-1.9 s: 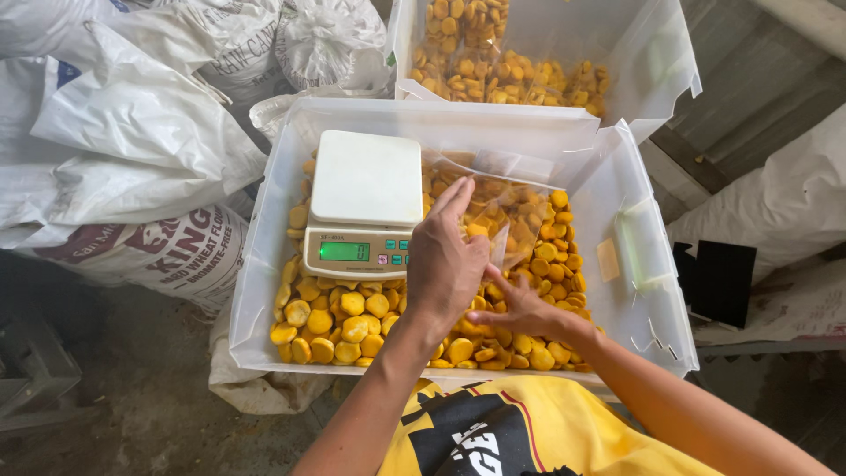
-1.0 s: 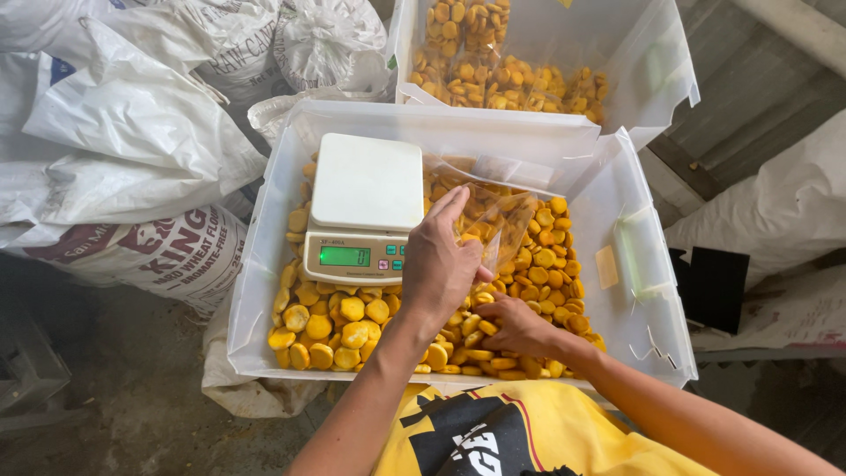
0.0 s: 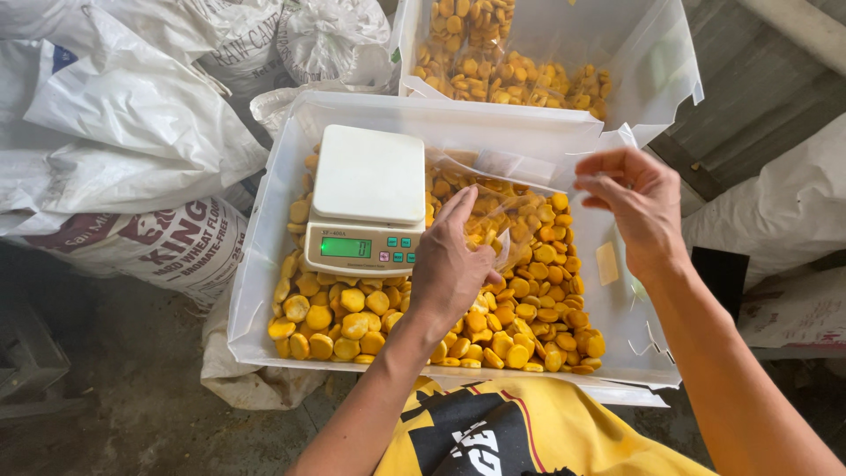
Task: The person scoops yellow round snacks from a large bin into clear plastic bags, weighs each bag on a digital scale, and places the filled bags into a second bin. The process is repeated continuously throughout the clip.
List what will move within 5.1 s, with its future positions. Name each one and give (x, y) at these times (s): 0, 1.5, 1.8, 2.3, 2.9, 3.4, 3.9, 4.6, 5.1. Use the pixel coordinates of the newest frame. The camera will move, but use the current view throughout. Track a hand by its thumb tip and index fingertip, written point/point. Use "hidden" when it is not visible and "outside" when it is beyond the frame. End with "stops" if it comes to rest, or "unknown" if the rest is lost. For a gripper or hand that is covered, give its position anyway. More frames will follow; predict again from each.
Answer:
clear plastic bag: (493, 233) (502, 227) (507, 234) (501, 238) (479, 226) (473, 219) (479, 218) (479, 228) (488, 228)
handful of yellow round snacks: hidden (551, 289) (577, 181) (527, 221) hidden hidden hidden hidden hidden
handful of yellow round snacks: hidden hidden hidden hidden hidden hidden (471, 331) (493, 203) hidden
left hand: (481, 253)/(468, 196) (490, 238)/(478, 182) (500, 244)/(489, 189) (508, 248)/(486, 189) (474, 248)/(448, 185) (466, 240)/(437, 181) (476, 239)/(448, 180) (492, 235)/(472, 162) (482, 238)/(464, 177)
right hand: (580, 187)/(575, 175) (538, 285)/(521, 277) (557, 184)/(563, 151) (519, 202)/(518, 185) (479, 338)/(490, 286) (455, 334)/(458, 270) (452, 342)/(439, 305) (469, 223)/(469, 179) (513, 251)/(508, 242)

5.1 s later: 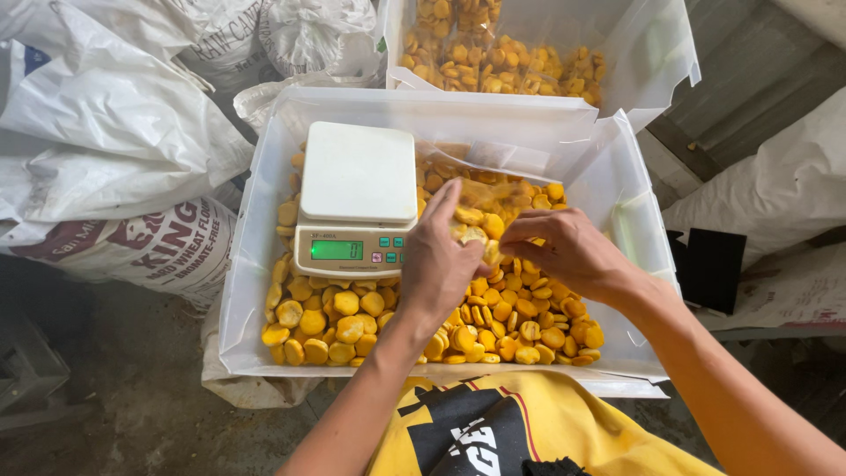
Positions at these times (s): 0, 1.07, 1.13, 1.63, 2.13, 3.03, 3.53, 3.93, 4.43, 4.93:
clear plastic bag: (481, 227) (520, 251) (500, 231) (349, 148) stops
few yellow round snacks: hidden hidden hidden hidden hidden hidden (500, 287) (501, 165) (402, 7) hidden
left hand: (474, 240)/(454, 175) (493, 229)/(505, 210) (470, 196)/(483, 178) (299, 80)/(313, 55) (296, 75)/(302, 42) (263, 143)/(283, 111) (246, 188)/(266, 154) (252, 191)/(271, 160) (239, 209)/(255, 179) (229, 172)/(240, 129)
right hand: (507, 252)/(502, 242) (547, 253)/(557, 253) (535, 226)/(542, 227) (363, 107)/(371, 110) (487, 239)/(488, 227) (467, 277)/(477, 262) (483, 292)/(484, 288) (483, 175)/(482, 172) (353, 25)/(336, 0) (504, 234)/(494, 218)

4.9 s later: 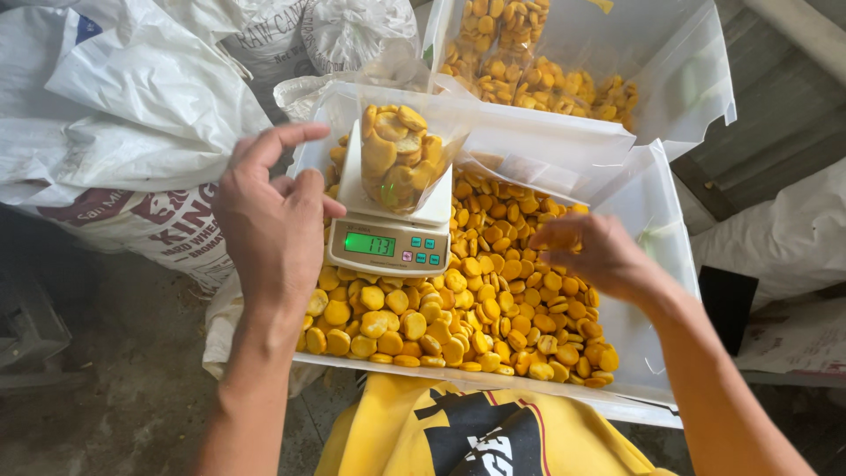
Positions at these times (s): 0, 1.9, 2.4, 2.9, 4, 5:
clear plastic bag: hidden hidden hidden (555, 152) (533, 214) (549, 213)
right hand: (544, 256)/(535, 240) (573, 278)/(570, 271) (569, 275)/(565, 269) (569, 308)/(568, 294) (594, 177)/(576, 179) (617, 181)/(589, 181)

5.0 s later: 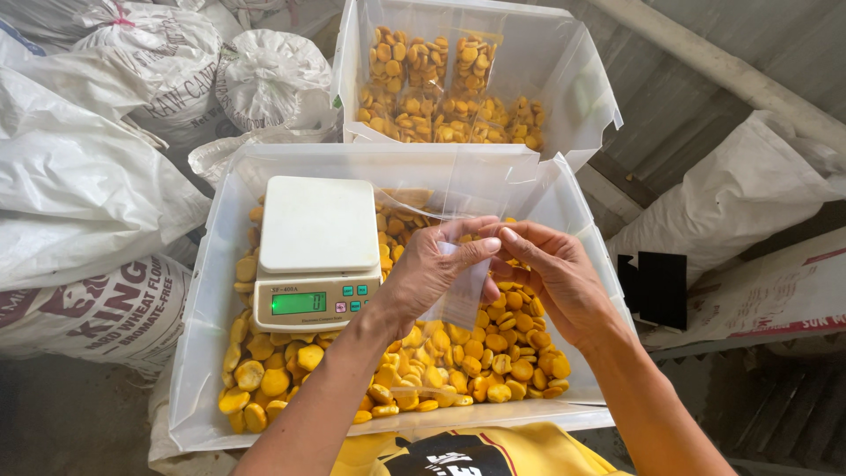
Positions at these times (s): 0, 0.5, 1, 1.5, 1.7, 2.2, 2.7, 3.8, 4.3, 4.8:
clear plastic bag: (460, 271) (462, 262) (475, 217) (483, 236) (462, 270) (449, 251) (477, 239) (474, 255) (472, 264) (472, 272)
left hand: (494, 246)/(500, 226) (484, 207)/(462, 176) (468, 165)/(466, 208) (483, 183)/(478, 208) (507, 183)/(489, 184) (443, 219)/(437, 221) (533, 305)/(549, 295) (440, 272)/(446, 228) (438, 281)/(454, 234) (435, 280)/(454, 242)
right hand: (511, 234)/(491, 234) (494, 237)/(484, 248) (509, 202)/(495, 176) (481, 251)/(490, 239) (483, 264)/(498, 254) (467, 305)/(491, 307) (515, 273)/(516, 276) (540, 248)/(542, 227) (489, 397)/(486, 323) (474, 397)/(474, 329)

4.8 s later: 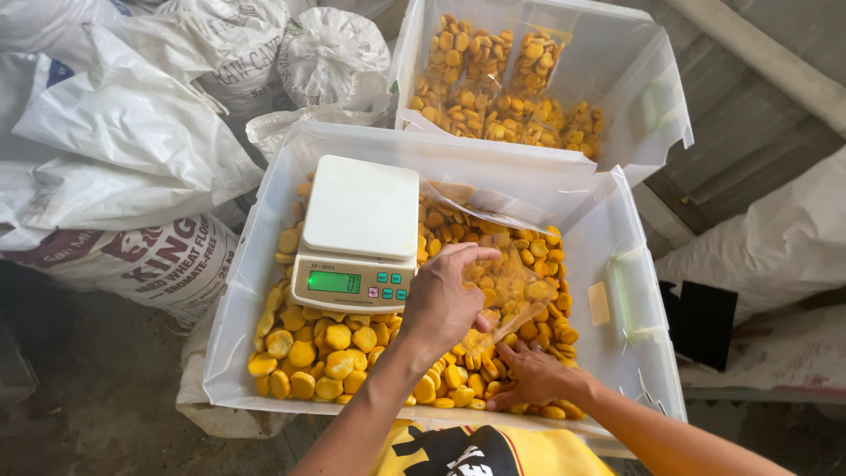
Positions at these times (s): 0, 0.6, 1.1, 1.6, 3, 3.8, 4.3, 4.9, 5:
clear plastic bag: (510, 291) (514, 284) (514, 284) (509, 278) (508, 274) (512, 272) (514, 270) (521, 295) (518, 297)
handful of yellow round snacks: hidden hidden (497, 376) (560, 359) hidden hidden hidden hidden hidden
handful of yellow round snacks: hidden hidden hidden hidden hidden hidden hidden (570, 252) (530, 261)
left hand: (471, 293)/(495, 257) (489, 283)/(495, 240) (490, 280)/(494, 235) (491, 271)/(491, 229) (492, 292)/(479, 228) (494, 288)/(483, 226) (494, 280)/(483, 216) (511, 305)/(500, 247) (509, 307)/(499, 243)
right hand: (490, 412)/(500, 342) (478, 399)/(493, 352) (484, 393)/(472, 365) (535, 351)/(518, 345) (519, 310)/(525, 281) (445, 370)/(439, 335) (470, 381)/(461, 347) (546, 282)/(547, 250) (510, 291)/(514, 250)

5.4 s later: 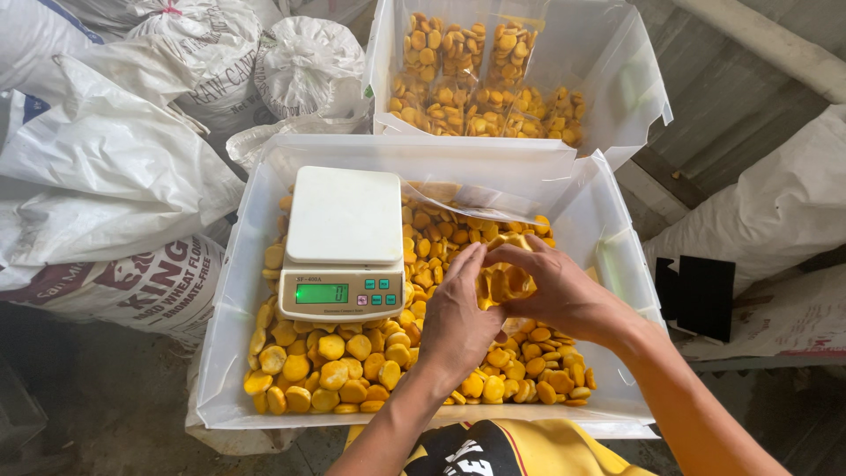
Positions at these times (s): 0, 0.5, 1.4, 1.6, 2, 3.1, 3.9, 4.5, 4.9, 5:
handful of yellow round snacks: hidden hidden hidden (510, 364) (562, 326) hidden hidden hidden hidden hidden
handful of yellow round snacks: hidden hidden hidden hidden hidden hidden (503, 376) (595, 226) hidden hidden
left hand: (500, 305)/(480, 239) (484, 312)/(468, 242) (484, 311)/(466, 247) (483, 310)/(465, 246) (481, 303)/(465, 244) (481, 308)/(463, 244) (492, 310)/(476, 249) (496, 308)/(482, 246) (489, 302)/(471, 243) (488, 301)/(471, 241)
right hand: (500, 311)/(486, 258) (536, 296)/(538, 252) (491, 377)/(488, 339) (494, 373)/(481, 354) (548, 318)/(528, 309) (545, 249)/(539, 224) (496, 406)/(480, 330) (569, 262)/(571, 211) (511, 298)/(506, 265) (521, 310)/(517, 287)

